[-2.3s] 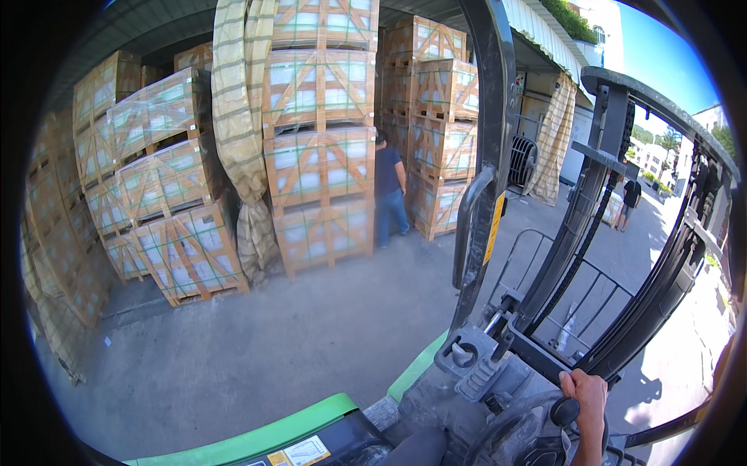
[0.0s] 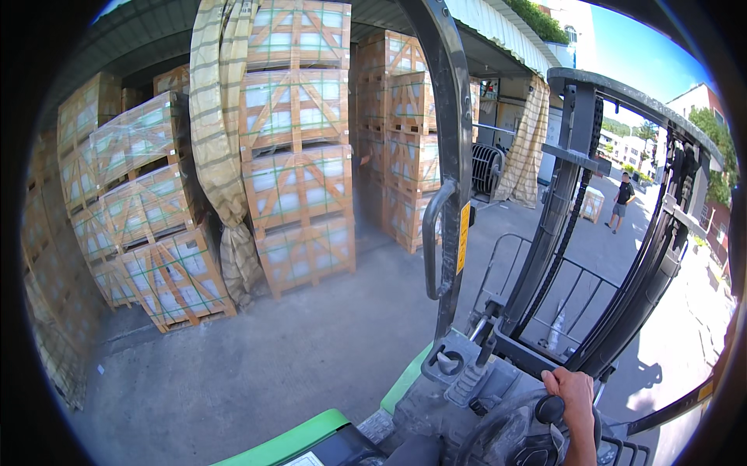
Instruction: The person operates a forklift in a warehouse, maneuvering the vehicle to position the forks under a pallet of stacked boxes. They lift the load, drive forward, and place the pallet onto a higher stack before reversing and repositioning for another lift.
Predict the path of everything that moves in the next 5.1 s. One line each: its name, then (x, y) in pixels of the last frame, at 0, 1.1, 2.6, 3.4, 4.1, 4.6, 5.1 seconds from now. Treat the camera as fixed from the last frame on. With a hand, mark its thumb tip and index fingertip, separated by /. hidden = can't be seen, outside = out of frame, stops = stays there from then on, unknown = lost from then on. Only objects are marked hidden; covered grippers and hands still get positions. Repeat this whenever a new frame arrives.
left hand: outside outside (418, 402)/(422, 402) (491, 390)/(479, 395) stops
right hand: (546, 374)/(553, 383) (546, 374)/(553, 382) (602, 464)/(602, 462) outside stops

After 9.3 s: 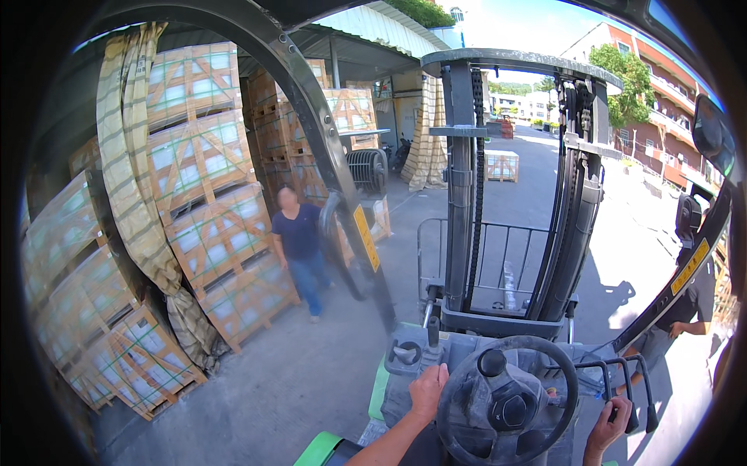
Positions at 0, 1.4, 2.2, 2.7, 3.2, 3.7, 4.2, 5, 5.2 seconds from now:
black steering wheel with knob: (511, 404) (511, 404) (515, 396) (504, 399) (509, 398) (511, 402) (514, 415) (549, 429) (562, 433)
green and black forklift: (498, 344) (498, 344) (498, 344) (498, 344) (498, 344) (498, 344) (498, 344) (513, 354) (515, 356)
left hand: (445, 367)/(439, 378) (439, 372)/(434, 373) (431, 375)/(430, 374) (440, 369)/(439, 369) (434, 389)/(432, 392) (442, 382)/(436, 392) (444, 389)/(437, 402) (460, 427)/(459, 430) (465, 434)/(464, 437)
right hand: (611, 405)/(613, 403) (605, 410)/(609, 405) (488, 403)/(501, 375) (459, 368)/(463, 352) (470, 365)/(472, 357) (476, 362)/(479, 357) (507, 356)/(510, 354) (552, 380)/(560, 375) (574, 382)/(582, 378)

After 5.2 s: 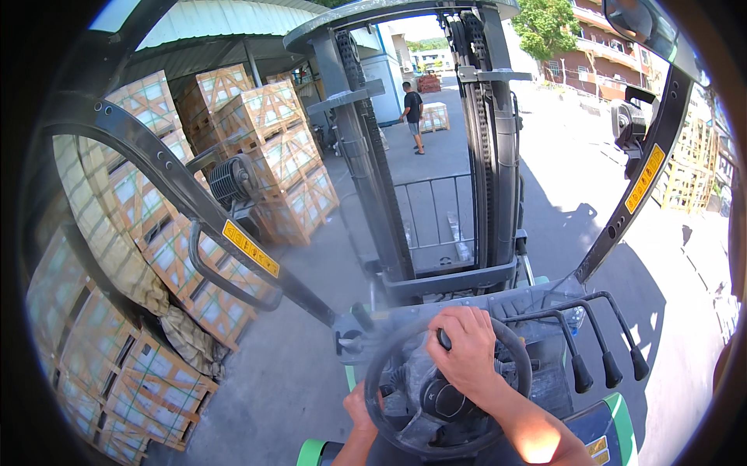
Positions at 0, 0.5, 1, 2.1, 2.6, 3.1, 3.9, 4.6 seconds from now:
black steering wheel with knob: (448, 390) (478, 399) (530, 397) (590, 374) (606, 359) (606, 370) (625, 375) (612, 418)
green and black forklift: (453, 306) (462, 310) (480, 313) (517, 312) (534, 304) (525, 314) (545, 313) (533, 336)
left hand: (375, 388)/(374, 391) (410, 406)/(406, 412) (462, 418)/(460, 423) (560, 409)/(560, 416) (579, 395)/(572, 403) (589, 404)/(583, 416) (582, 417)/(581, 429) outside
right hand: (436, 332)/(437, 328) (553, 387)/(563, 380) (609, 349)/(619, 343) (671, 340)/(676, 331) (648, 352)/(653, 342) (683, 326)/(688, 318) (677, 290)/(683, 278) unknown

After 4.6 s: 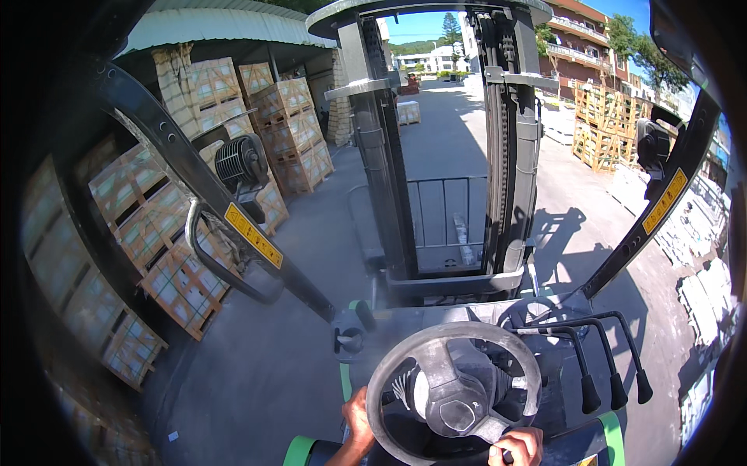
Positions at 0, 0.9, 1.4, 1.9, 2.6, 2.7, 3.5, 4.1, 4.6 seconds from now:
black steering wheel with knob: (455, 402) (447, 401) (431, 383) (408, 323) (370, 215) (368, 213) (372, 181) (382, 173) (398, 178)
green and black forklift: (453, 311) (420, 331) (446, 313) (438, 266) (390, 188) (388, 187) (388, 163) (388, 158) (404, 161)
left hand: (376, 397)/(373, 403) (373, 346)/(380, 363) (363, 334)/(365, 349) (349, 297)/(349, 302) (359, 215)/(358, 225) (360, 213)/(359, 223) (374, 181)/(375, 189) (389, 173)/(390, 181) (395, 169)/(396, 177)
right hand: (492, 444)/(496, 444) (457, 451)/(460, 451) (471, 351)/(477, 355) (358, 276)/(364, 278) (386, 186)/(387, 188) (377, 184)/(378, 186) (377, 165)/(377, 163) (393, 158)/(393, 157) (404, 182)/(405, 181)

